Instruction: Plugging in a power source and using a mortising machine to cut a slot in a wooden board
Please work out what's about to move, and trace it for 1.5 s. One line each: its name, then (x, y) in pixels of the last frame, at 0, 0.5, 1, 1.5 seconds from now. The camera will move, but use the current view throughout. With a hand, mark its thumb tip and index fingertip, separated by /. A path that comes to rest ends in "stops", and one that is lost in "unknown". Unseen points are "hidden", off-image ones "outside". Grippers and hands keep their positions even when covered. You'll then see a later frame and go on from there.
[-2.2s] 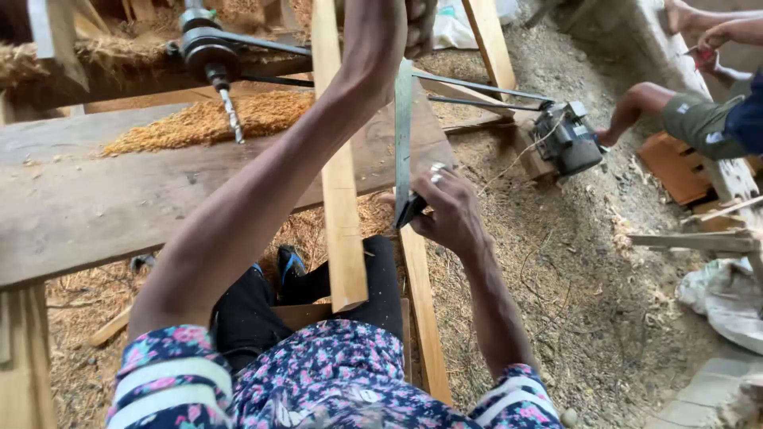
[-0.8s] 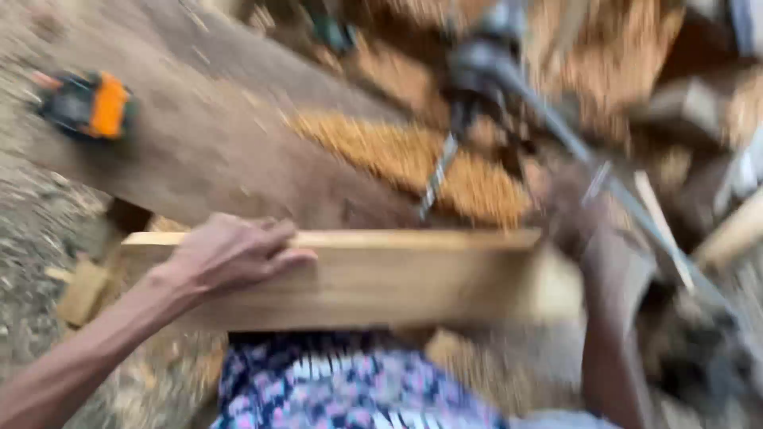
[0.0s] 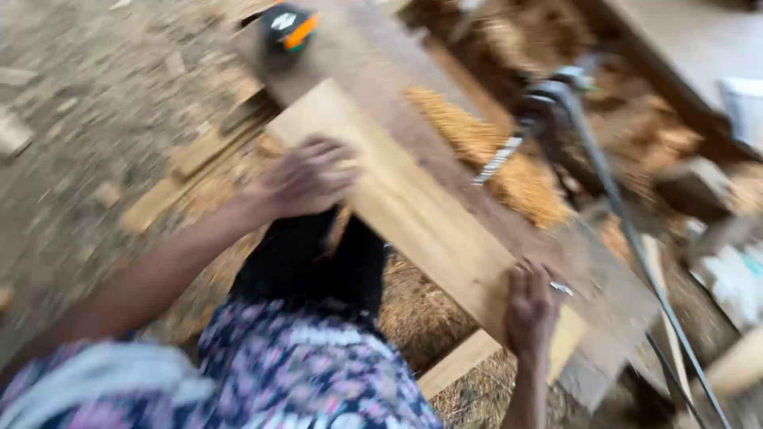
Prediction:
light wooden board: (423, 226) (414, 215) (412, 223) (414, 225)
left hand: (345, 183)/(359, 178) (309, 48)/(303, 9) (303, 57)/(294, 22) (303, 55)/(296, 18)
right hand: (518, 270)/(523, 259) (401, 271)/(437, 226) stops

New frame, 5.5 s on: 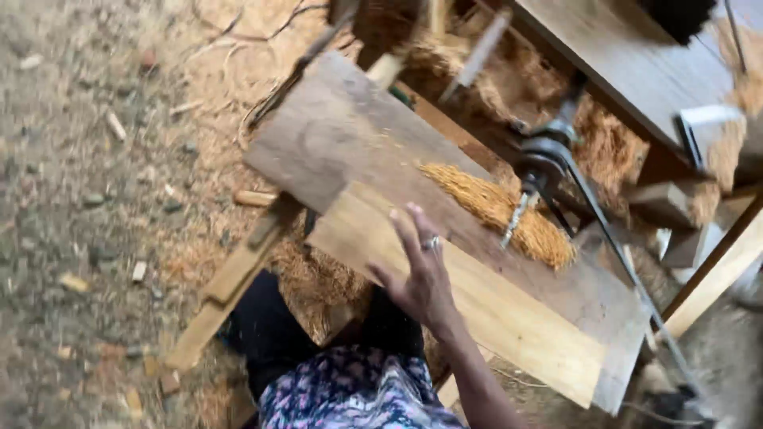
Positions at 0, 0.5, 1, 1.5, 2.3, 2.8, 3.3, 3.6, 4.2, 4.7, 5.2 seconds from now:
light wooden board: (459, 292) (460, 289) (484, 304) (490, 303) (476, 307) (476, 307) (476, 307) hidden hidden hidden hidden
left hand: (287, 397)/(297, 402) (104, 367)/(130, 368) unknown
right hand: (369, 266)/(396, 215) (299, 174)/(353, 158) (320, 159)/(387, 180) (336, 165)/(396, 173) outside outside outside outside outside outside outside

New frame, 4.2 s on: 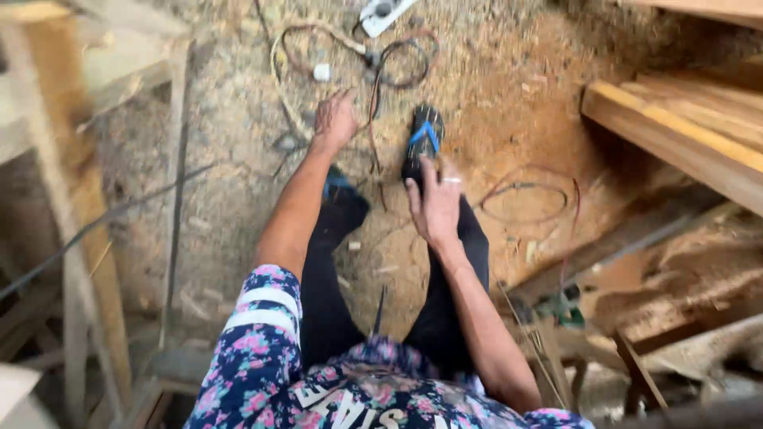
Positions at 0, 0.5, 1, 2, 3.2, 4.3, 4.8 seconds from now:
black power plug with cord: (372, 57) (349, 42) (326, 26) outside outside (387, 10) (390, 7)
left hand: (352, 114)/(357, 95) (372, 55)/(376, 34) (319, 25)/(319, 17) outside (362, 2)/outside (370, 26)/(369, 18) (361, 23)/(362, 27)
right hand: (410, 184)/(418, 158) (406, 144)/(422, 111) (683, 351)/(672, 332) (446, 237)/(447, 232) (471, 244)/(472, 230) (532, 207)/(504, 202) (533, 202)/(533, 194)

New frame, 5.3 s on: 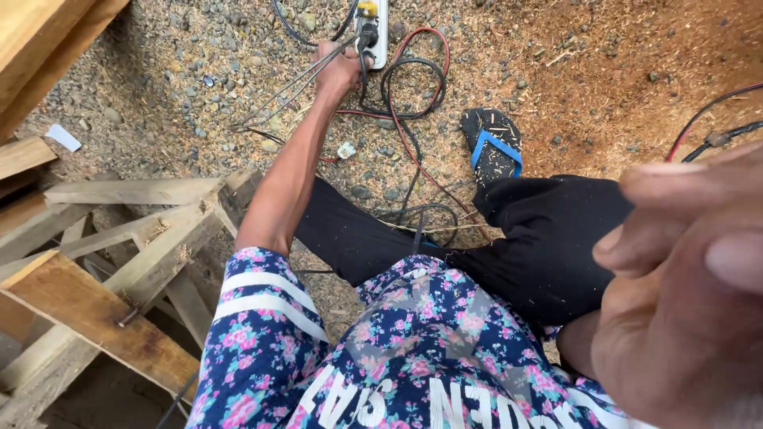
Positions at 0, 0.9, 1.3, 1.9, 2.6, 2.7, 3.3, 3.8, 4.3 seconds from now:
black power plug with cord: (367, 36) (387, 40) (387, 40) (387, 40) (387, 40) (387, 40) hidden hidden hidden
left hand: (368, 58)/(363, 62) (416, 382)/(400, 340) outside outside outside outside outside outside outside
right hand: (636, 253)/(734, 212) (492, 392)/(494, 379) outside outside outside outside outside outside outside

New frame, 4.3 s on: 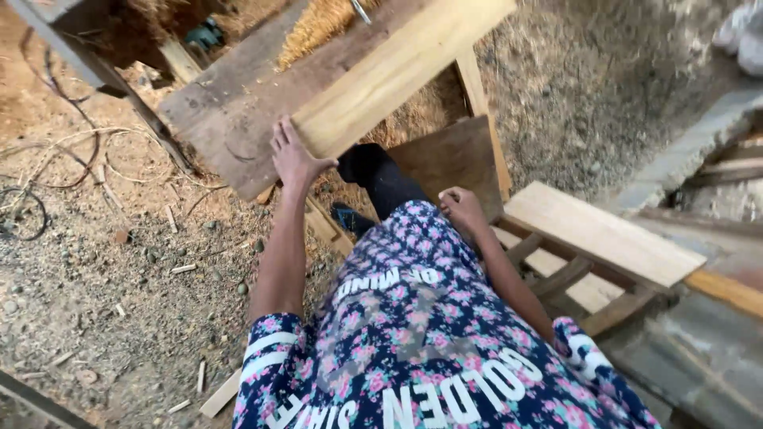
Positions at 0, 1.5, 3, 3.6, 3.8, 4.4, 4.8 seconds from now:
light wooden board: (393, 72) (397, 49) (397, 62) (402, 73) (405, 71) (419, 57) (426, 36)
metal try square with black handle: hidden hidden hidden outside outside (510, 135) hidden
left hand: (334, 166)/(281, 116) (296, 112)/(273, 105) (308, 118)/(290, 107) (312, 125)/(292, 115) (316, 126)/(296, 118) (316, 120)/(305, 108) (331, 105)/(317, 89)
right hand: (439, 196)/(437, 196) outside outside outside outside (437, 62)/(440, 59) (475, 119)/(482, 116)

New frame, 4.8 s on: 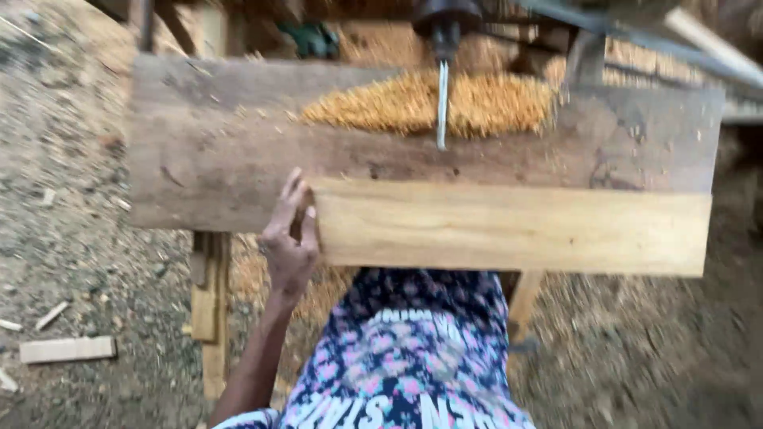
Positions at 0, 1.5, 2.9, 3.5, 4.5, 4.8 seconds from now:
light wooden board: (507, 226) (503, 185) (503, 177) stops
left hand: (310, 211)/(306, 181) (418, 236)/(396, 179) (420, 232)/(403, 172) stops
right hand: (504, 339)/(514, 343) (496, 246)/(525, 177) (497, 231)/(529, 167) stops

